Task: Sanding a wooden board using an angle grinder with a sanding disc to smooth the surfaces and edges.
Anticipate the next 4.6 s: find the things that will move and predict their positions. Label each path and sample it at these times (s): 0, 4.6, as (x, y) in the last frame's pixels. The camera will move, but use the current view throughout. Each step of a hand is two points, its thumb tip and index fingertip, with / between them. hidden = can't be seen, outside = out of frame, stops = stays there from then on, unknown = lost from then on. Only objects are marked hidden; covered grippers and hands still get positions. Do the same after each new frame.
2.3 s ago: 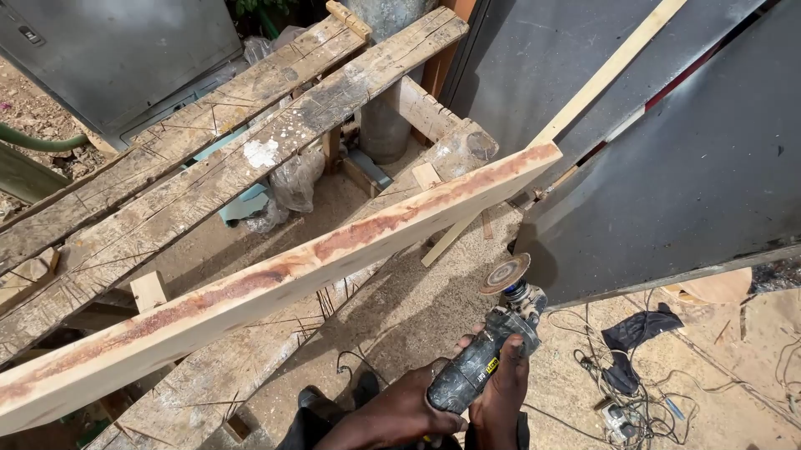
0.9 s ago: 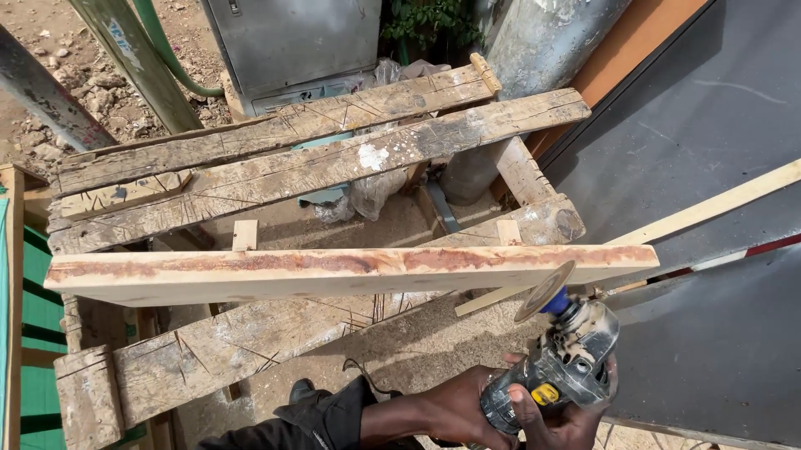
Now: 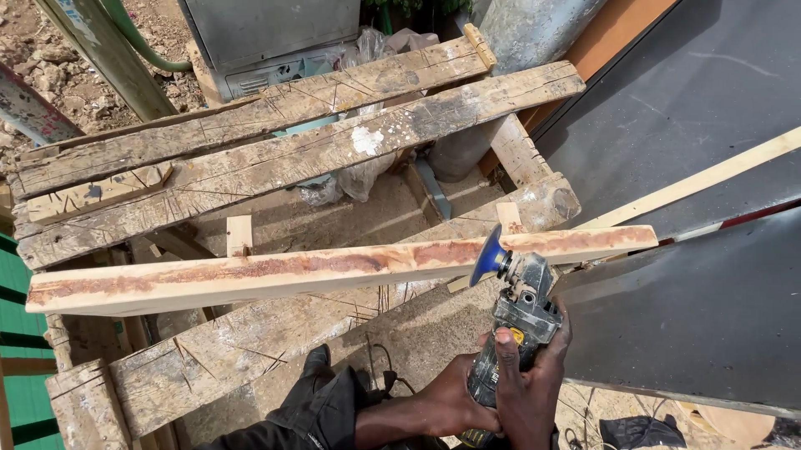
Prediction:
angle grinder with blue sanding disc: (516, 331) (425, 292)
left hand: (509, 424)/(518, 383) (462, 371)/(468, 330)
right hand: (506, 330)/(552, 297) (391, 321)/(429, 255)

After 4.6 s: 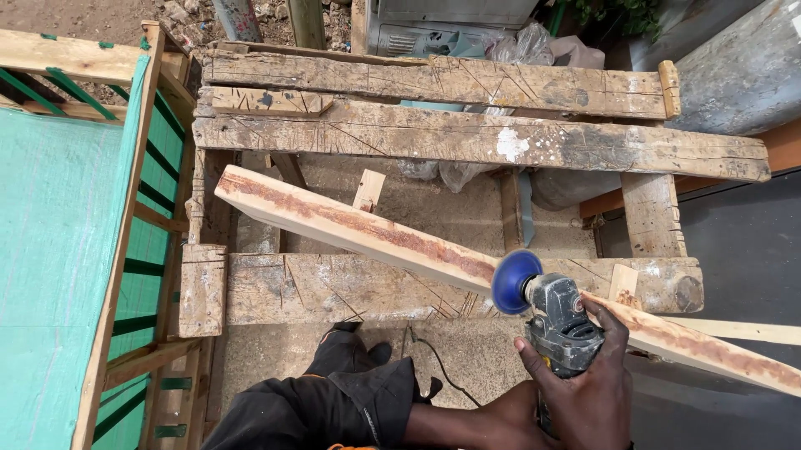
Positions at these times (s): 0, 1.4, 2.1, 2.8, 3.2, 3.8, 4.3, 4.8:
angle grinder with blue sanding disc: (561, 335) (476, 302) (478, 306) (499, 312) (538, 343) (479, 312) (474, 296) (463, 288)
left hand: (575, 432)/(578, 387) (271, 237)/(263, 203) (270, 234)/(266, 202) (273, 232)/(264, 198) (265, 233)/(261, 203) stops
right hand: (522, 348)/(586, 303) (436, 301)/(514, 293) (437, 307)/(541, 301) (460, 314)/(556, 306) (496, 334)/(574, 343) (441, 315)/(528, 309) (435, 301)/(525, 292) (424, 297)/(495, 280)

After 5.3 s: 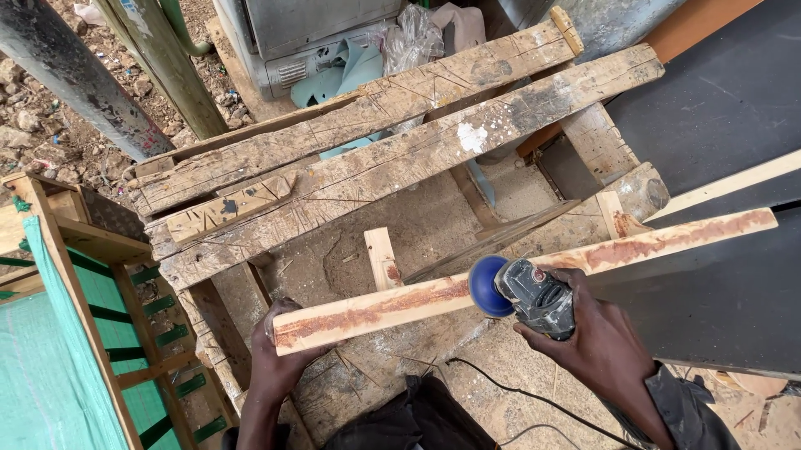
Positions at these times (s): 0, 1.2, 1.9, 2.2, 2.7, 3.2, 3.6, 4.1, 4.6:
angle grinder with blue sanding disc: (541, 304) (548, 297) (536, 302) (519, 303) (518, 309) (590, 296) (531, 301) (475, 306) (516, 298)
right hand: (520, 335)/(549, 263) (528, 327)/(578, 254) (513, 333)/(544, 268) (499, 336)/(526, 270) (499, 344)/(524, 276) (567, 319)/(633, 256) (511, 337)/(542, 272) (466, 343)/(476, 270) (503, 334)/(519, 274)

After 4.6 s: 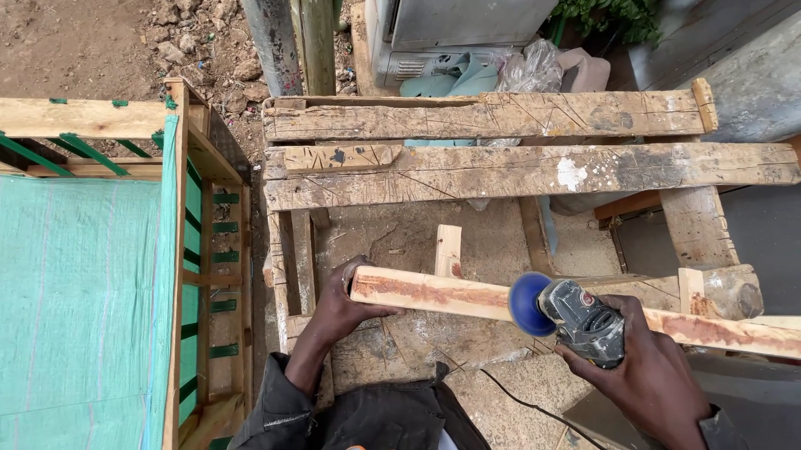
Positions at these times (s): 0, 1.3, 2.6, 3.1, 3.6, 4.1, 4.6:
angle grinder with blue sanding disc: (587, 326) (661, 342) (612, 405) (623, 404) (616, 387) (496, 318) (460, 300)
right hand: (563, 355)/(597, 306) (669, 298)/(646, 319) (585, 411)/(630, 402) (599, 415)/(635, 397) (579, 408)/(625, 358) (493, 369)/(504, 278) (453, 347)/(460, 257)

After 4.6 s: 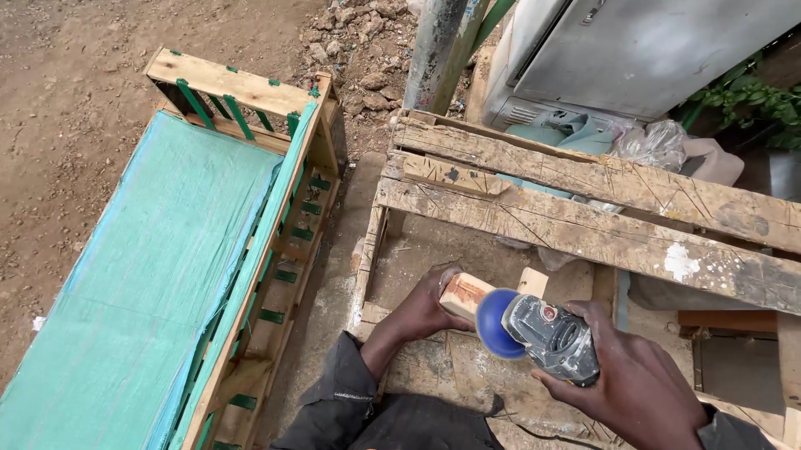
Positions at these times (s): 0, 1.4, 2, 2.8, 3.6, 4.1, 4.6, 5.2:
angle grinder with blue sanding disc: (554, 341) (510, 325) (521, 324) (538, 328) (730, 436) outside outside outside
left hand: (481, 327)/(469, 295) (469, 309)/(466, 292) (470, 318)/(468, 289) (475, 329)/(470, 288) (479, 339)/(471, 296) (452, 302)/(430, 260) (519, 312)/(500, 294) (582, 355)/(528, 342)
right hand: (536, 383)/(564, 300) (497, 365)/(521, 289) (506, 365)/(541, 287) (520, 367)/(552, 292) (685, 445)/(759, 430) outside outside outside

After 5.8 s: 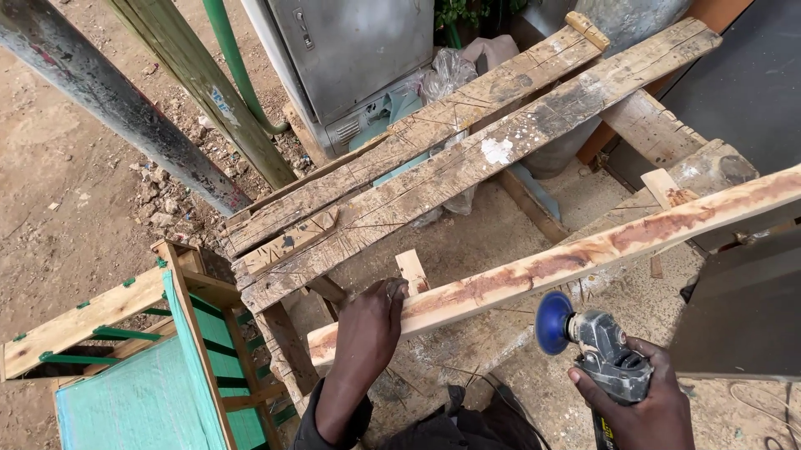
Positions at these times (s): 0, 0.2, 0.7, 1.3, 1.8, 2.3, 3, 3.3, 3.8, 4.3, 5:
angle grinder with blue sanding disc: (609, 361) (582, 330) (533, 296) (692, 346) (643, 429) (694, 397) outside outside outside outside outside
left hand: (403, 287)/(403, 303) (388, 298)/(377, 315) (377, 300)/(376, 319) (402, 311)/(385, 309) (437, 337)/(407, 294) (519, 310)/(535, 262) (638, 258)/(655, 216) (673, 240)/(674, 191) (613, 238)/(610, 230) (661, 215)/(632, 224) (687, 234)/(657, 196)
right hand: (577, 378)/(624, 346) (554, 357)/(594, 302) (516, 327)/(543, 267) (654, 344)/(718, 341) (618, 424)/(654, 433) (671, 400)/(702, 396) outside outside outside outside outside

